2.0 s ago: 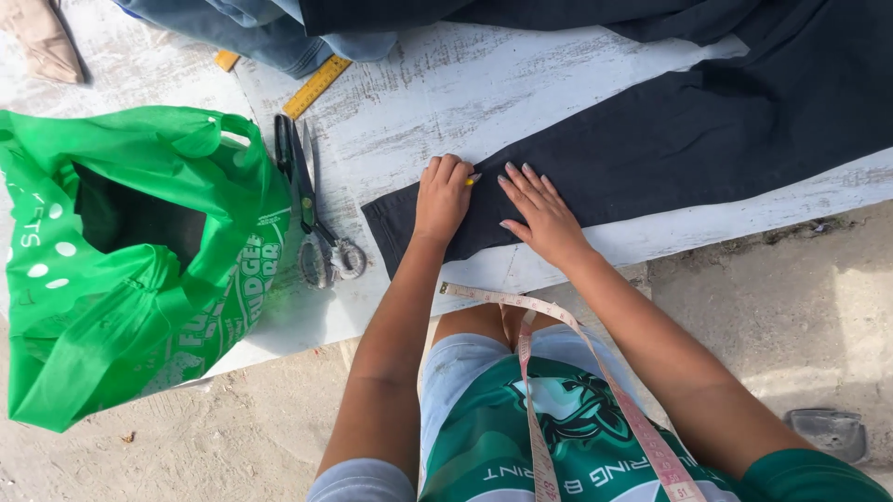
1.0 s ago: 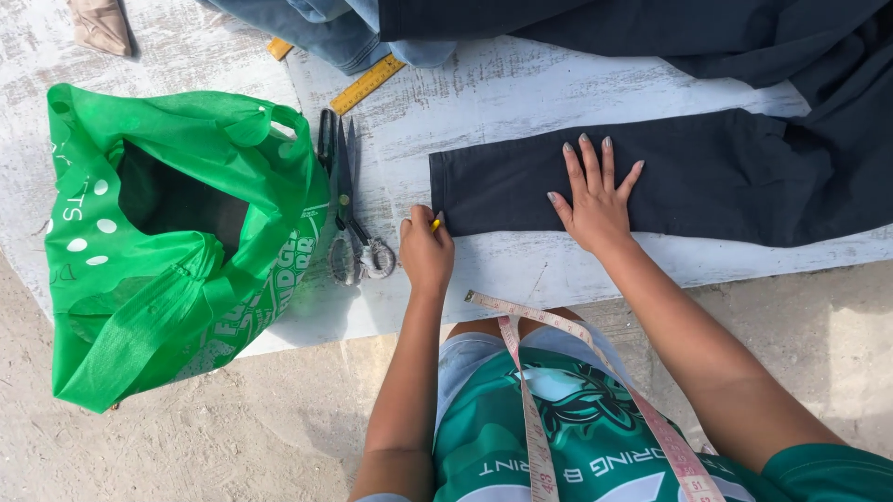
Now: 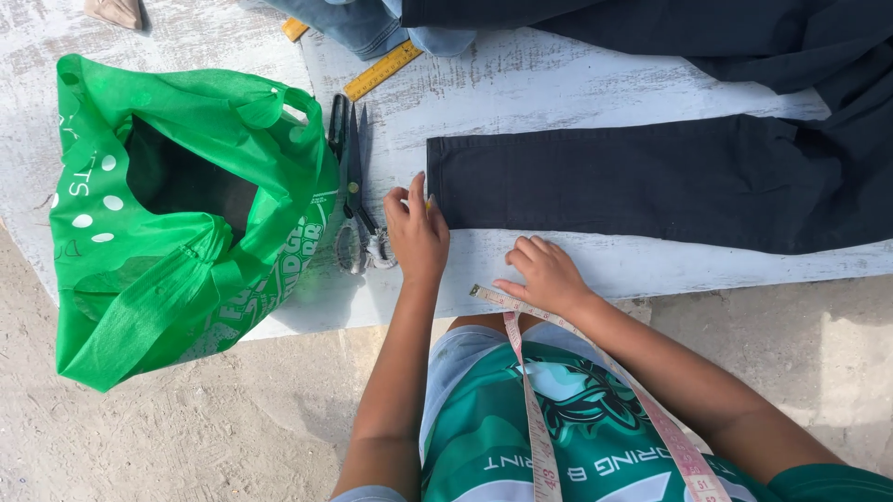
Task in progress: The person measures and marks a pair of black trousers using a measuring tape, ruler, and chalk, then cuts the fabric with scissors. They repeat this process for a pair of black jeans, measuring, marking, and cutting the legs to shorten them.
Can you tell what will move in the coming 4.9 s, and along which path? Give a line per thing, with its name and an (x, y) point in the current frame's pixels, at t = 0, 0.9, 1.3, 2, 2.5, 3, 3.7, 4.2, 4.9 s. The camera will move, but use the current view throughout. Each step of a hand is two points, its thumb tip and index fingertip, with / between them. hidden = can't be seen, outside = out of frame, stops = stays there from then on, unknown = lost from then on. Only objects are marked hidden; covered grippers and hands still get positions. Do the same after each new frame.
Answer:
yellow chalk crayon: hidden (443, 262) (456, 204) (457, 205) (399, 206) (401, 205) (415, 173) (501, 194) (452, 198)
pink measuring tape: (579, 332) (511, 338) (490, 313) (489, 319) (456, 312) (458, 307) (464, 306) (473, 307) (475, 292)
left hand: (428, 206)/(421, 180) (464, 264)/(462, 246) (458, 207)/(460, 205) (460, 209)/(459, 205) (410, 213)/(412, 213) (409, 209)/(405, 207) (414, 185)/(406, 164) (489, 193)/(495, 190) (457, 203)/(450, 193)
right hand: (498, 275)/(510, 253) (479, 239)/(486, 236) (520, 222)/(508, 215) (508, 226)/(493, 213) (492, 227)/(489, 207) (492, 230)/(489, 205) (485, 236)/(487, 205) (483, 241)/(491, 209) (478, 239)/(492, 199)

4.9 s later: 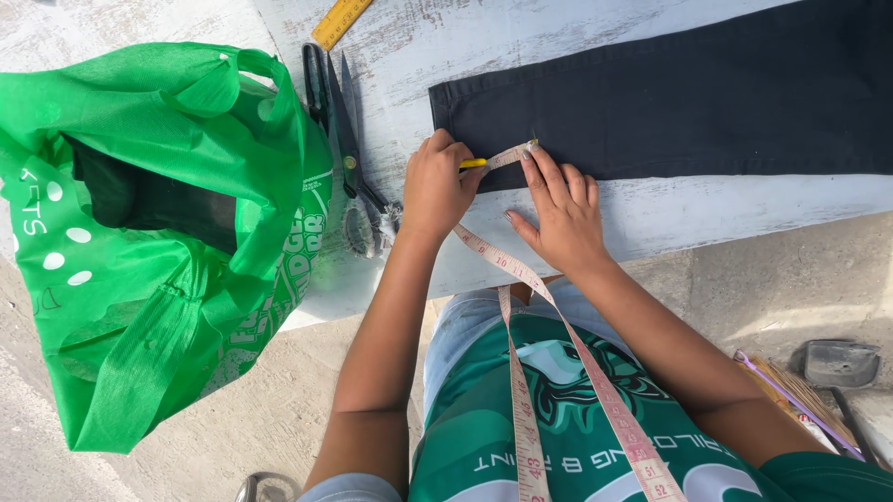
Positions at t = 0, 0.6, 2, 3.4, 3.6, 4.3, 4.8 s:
yellow chalk crayon: (472, 163) (466, 157) hidden hidden outside (491, 280) (498, 282)
pink measuring tape: (511, 265) (525, 258) (538, 246) outside stops
yellow ruler: (343, 18) (343, 18) (343, 18) outside outside (520, 190) (510, 196)
left hand: (479, 169)/(469, 157) (471, 163)/(469, 153) (489, 140)/(487, 135) (392, 36)/(359, 10) (372, 9)/outside (524, 277)/(517, 264) (511, 286)/(495, 277)
right hand: (509, 210)/(523, 159) (508, 207)/(519, 156) (494, 213)/(496, 162) (492, 157)/(481, 108) (492, 162)/(481, 111) (547, 171)/(541, 128) (515, 199)/(508, 127)

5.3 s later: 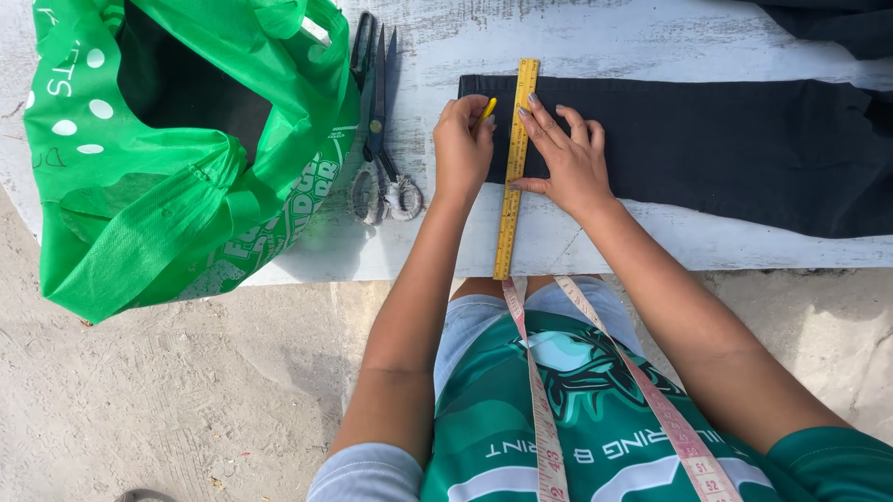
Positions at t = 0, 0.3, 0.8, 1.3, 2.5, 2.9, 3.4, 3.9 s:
yellow chalk crayon: (488, 109) (509, 84) (460, 77) (405, 68) stops
yellow ruler: (515, 167) (516, 167) (516, 167) (521, 173) (554, 199) (561, 188) stops
scissors with cloth-wrapped handles: (377, 137) (377, 137) (377, 137) (379, 128) (482, 267) (492, 243) (496, 223) (490, 225)
left hand: (480, 122)/(483, 105) (503, 94)/(508, 86) (501, 157)/(501, 160) (396, 178)/(381, 152) (493, 333)/(478, 324) (505, 302)/(492, 298) (513, 288)/(500, 288) (497, 296)/(494, 300)
right hand: (511, 186)/(522, 113) (513, 184)/(524, 114) (513, 185)/(522, 113) (512, 186)/(511, 142) (538, 159)/(553, 105) stops

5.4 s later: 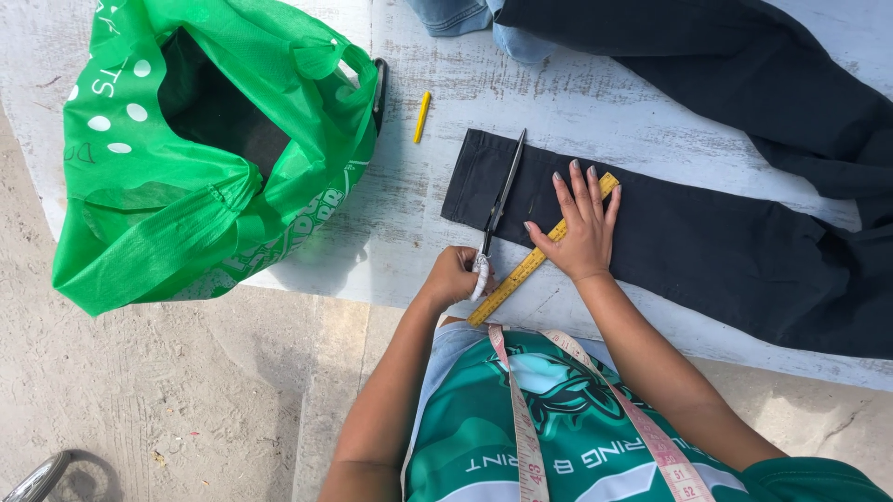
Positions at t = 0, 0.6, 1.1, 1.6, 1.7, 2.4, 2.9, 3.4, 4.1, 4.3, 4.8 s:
black trousers: (733, 262) (733, 262) (733, 262) outside outside (874, 223) (860, 245) (812, 276) (783, 269) stops
yellow ruler: (544, 248) (547, 260) (574, 238) (417, 180) (411, 200) stops
scissors with cloth-wrapped handles: (495, 213) (389, 259) (602, 374) stops
black fabric cuff piece: hidden (482, 177) (482, 177) (482, 177) (482, 177) (482, 177) (482, 177) (482, 177) (482, 177) (474, 175) (528, 198)
left hand: (497, 283)/(490, 279) (402, 266)/(371, 243) (525, 271)/(508, 250) (445, 131)/(410, 106) (535, 36)/outside (399, 104)/(393, 115) (536, 168)/(519, 197) (516, 212)/(513, 207) (494, 169)/(484, 158) (453, 151)/(460, 114) (500, 252)/(508, 249)
right hand: (529, 222)/(553, 173) (600, 222)/(625, 186) (622, 253)/(639, 237) outside outside unknown

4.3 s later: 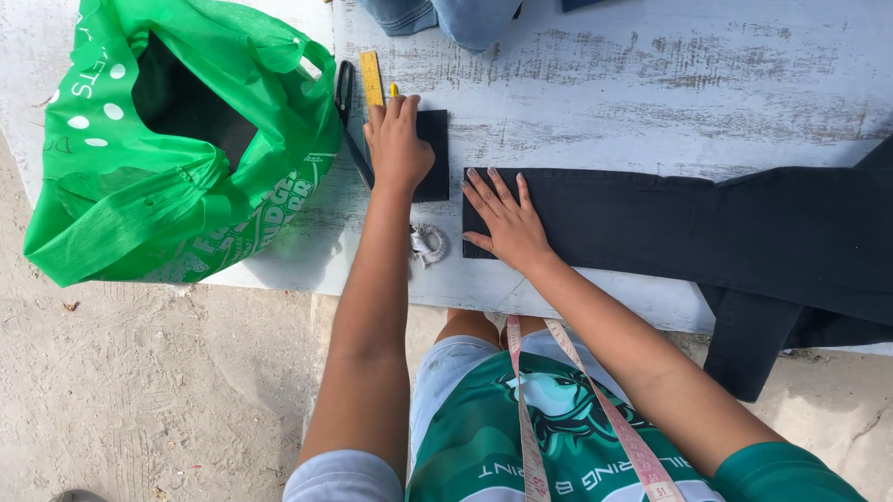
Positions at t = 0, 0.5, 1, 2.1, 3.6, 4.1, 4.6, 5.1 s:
scissors with cloth-wrapped handles: (419, 237) (419, 237) (419, 237) (419, 237) (324, 423) (457, 394) (483, 370) (481, 359)
black fabric cuff piece: (430, 156) (468, 161) (485, 222) stops
left hand: (411, 138)/(413, 101) (452, 221)/(456, 215) (469, 264)/(458, 264) (463, 261)/(464, 264) (390, 367)/(374, 356) (495, 407)/(486, 389) (518, 368)/(511, 361) (516, 365)/(508, 357)
right hand: (462, 232)/(462, 185) (534, 184)/(529, 160) (489, 188)/(487, 178) (479, 176)/(479, 168) (497, 175)/(498, 173) (549, 224)/(546, 215) (538, 241)/(543, 223) (536, 242)/(541, 224)

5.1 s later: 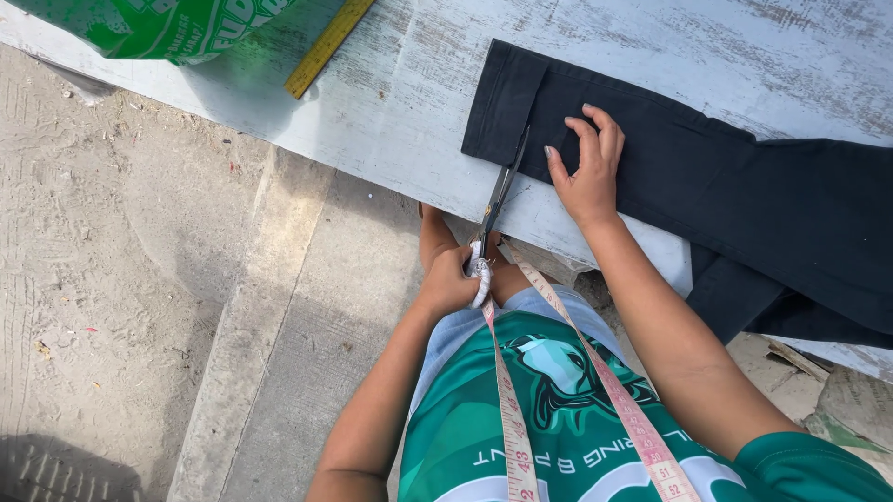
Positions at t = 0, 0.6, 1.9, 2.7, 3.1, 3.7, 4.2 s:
scissors with cloth-wrapped handles: (491, 212) (493, 210) (507, 177) (516, 152) (515, 149) (531, 118) (402, 47)
left hand: (484, 278)/(476, 270) (489, 276)/(479, 271) (505, 247)/(491, 247) (510, 223)/(503, 225) (508, 212)/(504, 220) (521, 189)/(519, 193) (392, 126)/(372, 103)
right hand: (551, 145)/(566, 123) (549, 145)/(565, 124) (549, 145)/(569, 116) (548, 144)/(570, 114) (548, 142)/(570, 112) (549, 140)/(572, 105) outside

